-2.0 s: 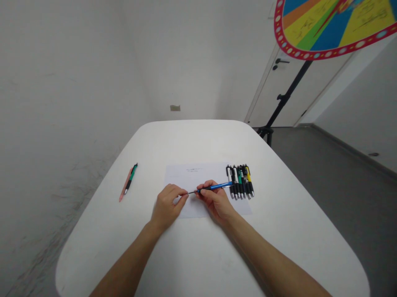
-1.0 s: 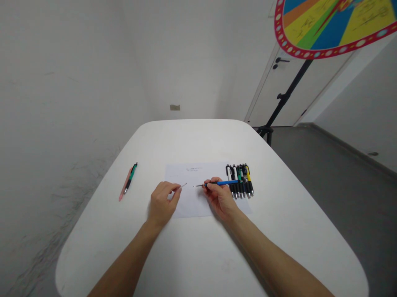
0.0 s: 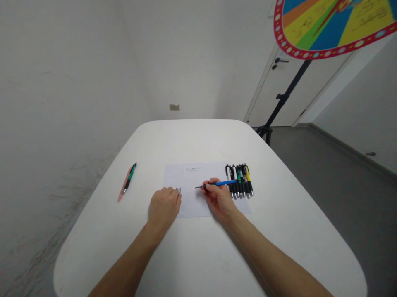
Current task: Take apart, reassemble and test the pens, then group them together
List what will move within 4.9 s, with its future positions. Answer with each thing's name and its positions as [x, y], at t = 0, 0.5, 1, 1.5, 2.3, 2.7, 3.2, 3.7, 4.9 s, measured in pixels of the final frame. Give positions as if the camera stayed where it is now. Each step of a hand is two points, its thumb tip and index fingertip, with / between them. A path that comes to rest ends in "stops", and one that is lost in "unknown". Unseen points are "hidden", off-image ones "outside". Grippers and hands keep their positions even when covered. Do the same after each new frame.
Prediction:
blue pen barrel: [221, 184] [220, 183] [220, 184] [216, 186] [219, 184] [219, 184] [219, 184] [218, 183] [210, 189]
thin ink refill: [198, 187] [198, 188] [197, 189] [193, 192] [177, 181] [182, 187] [182, 188] [183, 188] [184, 185]
black rubber pen grip: [207, 186] [206, 186] [206, 187] [202, 190] [205, 187] [205, 187] [205, 186] [205, 187] [195, 194]
left hand: [178, 193]/[177, 198] [178, 193]/[177, 198] [181, 190]/[180, 191] [187, 196]/[188, 196] [170, 184]/[169, 187] [180, 195]/[183, 199] [188, 201]/[184, 205] [187, 201]/[184, 204] [188, 198]/[192, 197]
right hand: [205, 186]/[211, 182] [205, 185]/[211, 182] [204, 186]/[210, 183] [199, 191]/[205, 186] [203, 187]/[209, 184] [203, 187]/[209, 183] [203, 187]/[209, 183] [203, 187]/[209, 184] [198, 194]/[201, 191]

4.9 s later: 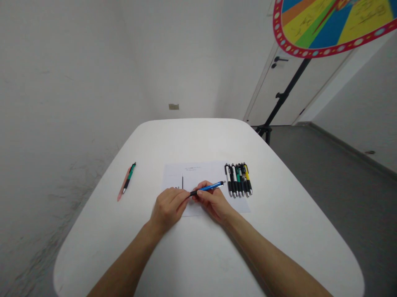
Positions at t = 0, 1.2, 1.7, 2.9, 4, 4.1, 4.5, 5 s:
black rubber pen grip: [194, 193] [186, 189] [186, 190] [190, 190] stops
left hand: [187, 197]/[191, 196] [186, 194]/[187, 198] [187, 197]/[187, 198] [188, 200]/[192, 195] [179, 190]/[182, 187] [177, 189]/[179, 186] [169, 184]/[170, 180] [165, 183]/[166, 182]
right hand: [197, 193]/[200, 190] [203, 182]/[206, 183] [199, 184]/[200, 184] [201, 184]/[199, 178] [205, 194]/[198, 186] [206, 194]/[199, 186] [206, 192]/[200, 185] [213, 185]/[209, 183]

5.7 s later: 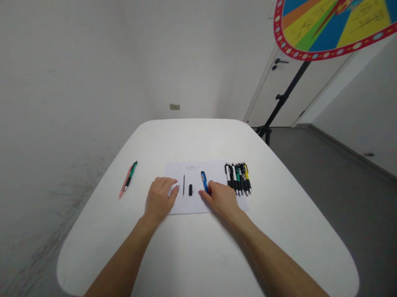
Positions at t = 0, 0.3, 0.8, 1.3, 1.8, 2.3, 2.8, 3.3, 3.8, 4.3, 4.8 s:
blue pen barrel: [205, 185] [205, 184] [207, 175] [216, 170] [218, 170] [216, 173] [212, 180] [211, 181] [208, 183] [213, 180] [213, 180]
left hand: [176, 186]/[177, 184] [189, 193]/[191, 187] [195, 193]/[196, 191] [195, 195]/[197, 196] [199, 197]/[197, 201] [188, 190]/[196, 190] [189, 189]/[194, 192] [190, 190]/[194, 193] [194, 192]/[193, 189] [191, 193]/[188, 188] [190, 188]/[190, 187]
right hand: [202, 190]/[209, 192] [206, 188]/[209, 190] [207, 179]/[207, 188] [209, 176]/[213, 180] [210, 176]/[215, 179] [210, 174]/[210, 177] [203, 182]/[206, 181] [202, 184]/[205, 183] [202, 184]/[203, 184] [207, 177]/[209, 181] [206, 181]/[208, 179]

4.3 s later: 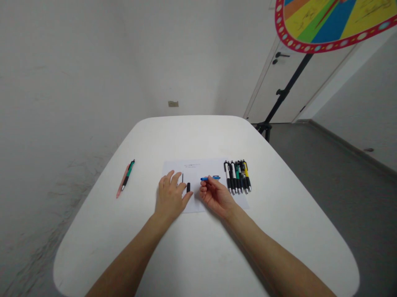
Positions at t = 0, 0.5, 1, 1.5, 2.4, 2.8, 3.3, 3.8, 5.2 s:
left hand: [189, 192]/[186, 187] [187, 187]/[188, 186] [185, 185]/[185, 184] [183, 185]/[184, 185] [184, 186]/[185, 185] [183, 186]/[185, 184] [184, 186]/[185, 185] [186, 188]/[188, 188] [185, 190]/[180, 189]
right hand: [205, 176]/[207, 179] [203, 179]/[206, 178] [203, 180]/[207, 177] [203, 180]/[207, 178] [203, 180]/[207, 178] [203, 180]/[206, 178] [201, 181]/[204, 180] [196, 185]/[198, 183] [204, 176]/[205, 180]

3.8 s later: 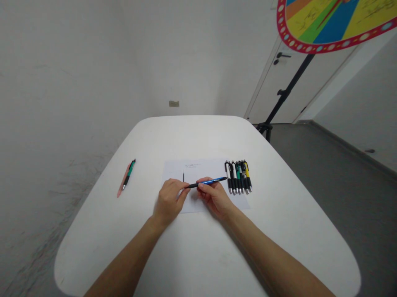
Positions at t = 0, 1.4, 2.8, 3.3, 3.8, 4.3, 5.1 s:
blue pen barrel: [208, 182] [207, 180] [209, 178] [213, 176] [213, 176] [214, 176] [202, 183]
thin ink refill: [184, 178] [184, 178] [196, 186] [186, 174] [183, 178] [184, 179] [183, 188]
black rubber pen grip: [194, 186] [195, 183] [198, 180] [204, 177] [204, 175] [204, 176] [191, 185]
left hand: [187, 188]/[189, 188] [186, 190]/[181, 189] [180, 192]/[183, 193] [172, 180]/[178, 178] [165, 179]/[171, 180] [166, 180]/[173, 180] [188, 188]/[187, 185]
right hand: [198, 185]/[199, 183] [206, 176]/[207, 180] [209, 174]/[211, 177] [212, 172]/[215, 175] [212, 172]/[215, 175] [212, 171]/[215, 175] [203, 180]/[203, 181]

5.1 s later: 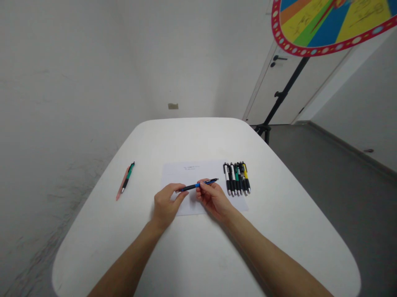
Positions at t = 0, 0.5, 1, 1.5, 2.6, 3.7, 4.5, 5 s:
thin ink refill: [177, 191] [178, 184] [178, 179] [184, 171] [183, 171] [179, 182] hidden hidden
small metal spring: [176, 190] [176, 190] [176, 190] [176, 190] [173, 179] [175, 180] [178, 185] hidden
black rubber pen grip: [189, 187] [183, 186] [185, 183] [189, 178] [189, 176] [187, 183] stops
left hand: [186, 190]/[185, 187] [180, 187]/[178, 185] [169, 181]/[170, 179] [177, 190]/[176, 187] [169, 181]/[170, 181] [171, 182]/[170, 181] [177, 186]/[177, 184] [176, 185]/[174, 184]
right hand: [200, 182]/[201, 183] [194, 188]/[197, 179] [194, 190]/[191, 189] [195, 187]/[195, 186] [196, 186]/[193, 183] [199, 186]/[194, 184] [198, 188]/[192, 186] [198, 188]/[192, 186]

